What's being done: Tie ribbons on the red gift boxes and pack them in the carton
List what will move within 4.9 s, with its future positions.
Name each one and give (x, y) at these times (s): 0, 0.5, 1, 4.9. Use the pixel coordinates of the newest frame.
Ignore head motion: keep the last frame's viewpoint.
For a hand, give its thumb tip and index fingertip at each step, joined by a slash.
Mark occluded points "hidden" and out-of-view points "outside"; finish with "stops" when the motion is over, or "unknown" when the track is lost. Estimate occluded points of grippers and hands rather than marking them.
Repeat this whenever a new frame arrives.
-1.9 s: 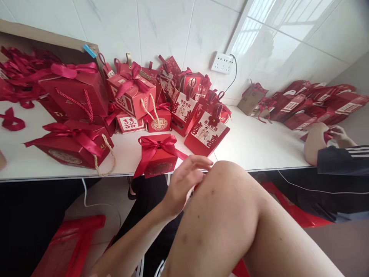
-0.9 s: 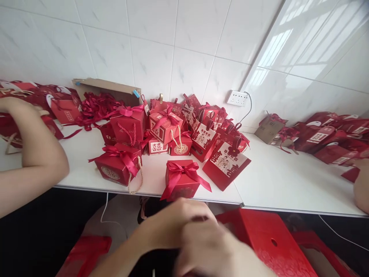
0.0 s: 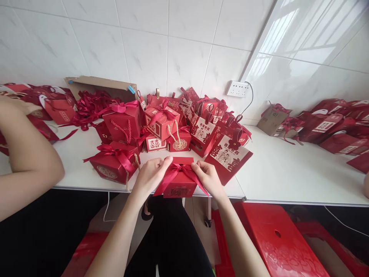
left hand: (170, 158)/(156, 170) (166, 162)/(159, 174) (164, 164)/(161, 176) unknown
right hand: (191, 163)/(201, 175) (193, 164)/(200, 178) (196, 166)/(199, 181) (181, 218)/(176, 222)

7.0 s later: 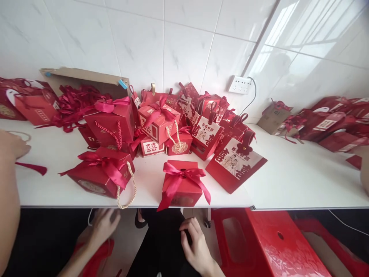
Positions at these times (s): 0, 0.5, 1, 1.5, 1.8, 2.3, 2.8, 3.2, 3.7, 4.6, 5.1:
red gift box with satin bow: (182, 184) (182, 184) (183, 188) (183, 189) (185, 182) (184, 182) (184, 181) (185, 182) (186, 191) (209, 204) (244, 203)
left hand: (128, 214)/(129, 215) (157, 177)/(156, 186) (170, 168)/(163, 180) (171, 171)/(158, 184) (163, 155)/(159, 168) (168, 143)/(168, 152) (174, 152)/(166, 158) (169, 145)/(166, 158) (176, 168)/(163, 178) (206, 238)/(215, 238) (193, 178)/(189, 166)
right hand: (186, 233)/(181, 236) (216, 166)/(213, 188) (202, 172)/(206, 185) (202, 173)/(206, 188) (211, 157)/(207, 175) (193, 141)/(194, 151) (193, 144)/(196, 157) (214, 163)/(203, 162) (205, 176)/(204, 192) (204, 214)/(237, 197) (270, 206)/(243, 192)

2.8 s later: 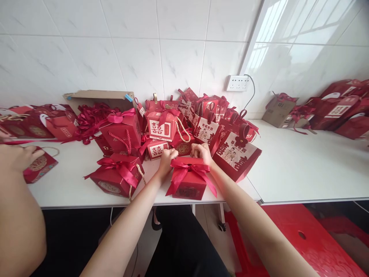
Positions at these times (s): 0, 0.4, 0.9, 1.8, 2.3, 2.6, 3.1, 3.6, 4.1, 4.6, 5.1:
red gift box with satin bow: (189, 178) (190, 178) (190, 186) (209, 193) (242, 192) (321, 193) (287, 172) stops
red gift box with white cartoon flap: (236, 155) (236, 155) (236, 155) (236, 155) (236, 155) (236, 155) (236, 155) (221, 176) (202, 189) stops
left hand: (178, 152)/(171, 159) (172, 146)/(171, 158) (179, 165)/(169, 176) (205, 219)/(212, 218) (197, 174)/(193, 164) (205, 185)/(199, 170) (204, 185)/(199, 170) (182, 178)/(179, 164) (193, 168)/(192, 167) (190, 167)/(192, 165) (189, 161)/(188, 170)
right hand: (195, 143)/(198, 155) (214, 159)/(205, 160) (206, 170)/(207, 186) (208, 206)/(233, 185) (269, 194)/(245, 184) (326, 204)/(322, 191) (274, 174)/(313, 166) (236, 173)/(234, 163) (219, 182)/(228, 162) (212, 174)/(209, 166) (211, 175)/(210, 168)

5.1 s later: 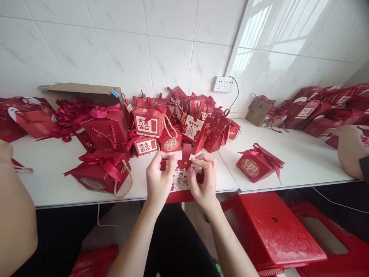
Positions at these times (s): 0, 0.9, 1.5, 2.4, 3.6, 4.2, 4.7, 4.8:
red gift box with white cartoon flap: (182, 178) (184, 173) (202, 186) (205, 179) (260, 154) (264, 154) stops
red gift box with white cartoon flap: (193, 133) (193, 133) (193, 133) (193, 133) (193, 133) (193, 133) (200, 150) (199, 165)
left hand: (172, 155)/(172, 164) (177, 164)/(175, 164) (190, 173)/(191, 157) (197, 156)/(197, 150) (193, 176)/(191, 165) (193, 177)/(190, 166) (183, 167)/(182, 156) (178, 162)/(174, 150)
right hand: (193, 167)/(191, 161) (190, 174)/(195, 156) (210, 165)/(210, 164) (207, 189)/(208, 171) (260, 161)/(278, 158) (220, 149)/(225, 141) (214, 143)/(213, 143) (215, 153)/(214, 151)

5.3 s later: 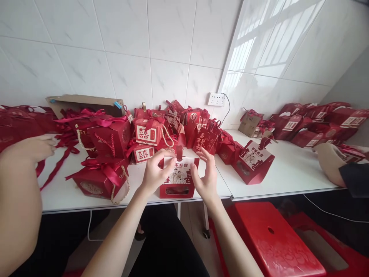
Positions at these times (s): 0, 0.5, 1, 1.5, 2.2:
right hand: (191, 164)/(194, 151) (185, 159)/(181, 158) stops

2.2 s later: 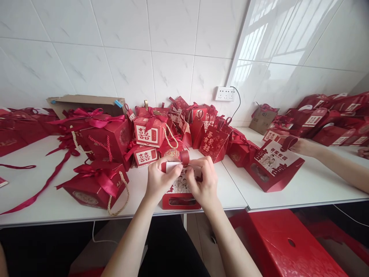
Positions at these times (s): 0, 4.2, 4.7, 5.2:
red gift box with white cartoon flap: (181, 186) (181, 186) (180, 187) (193, 187)
right hand: (191, 167)/(189, 167) (191, 167)/(189, 167) (191, 167)/(188, 167) (204, 195)/(208, 179)

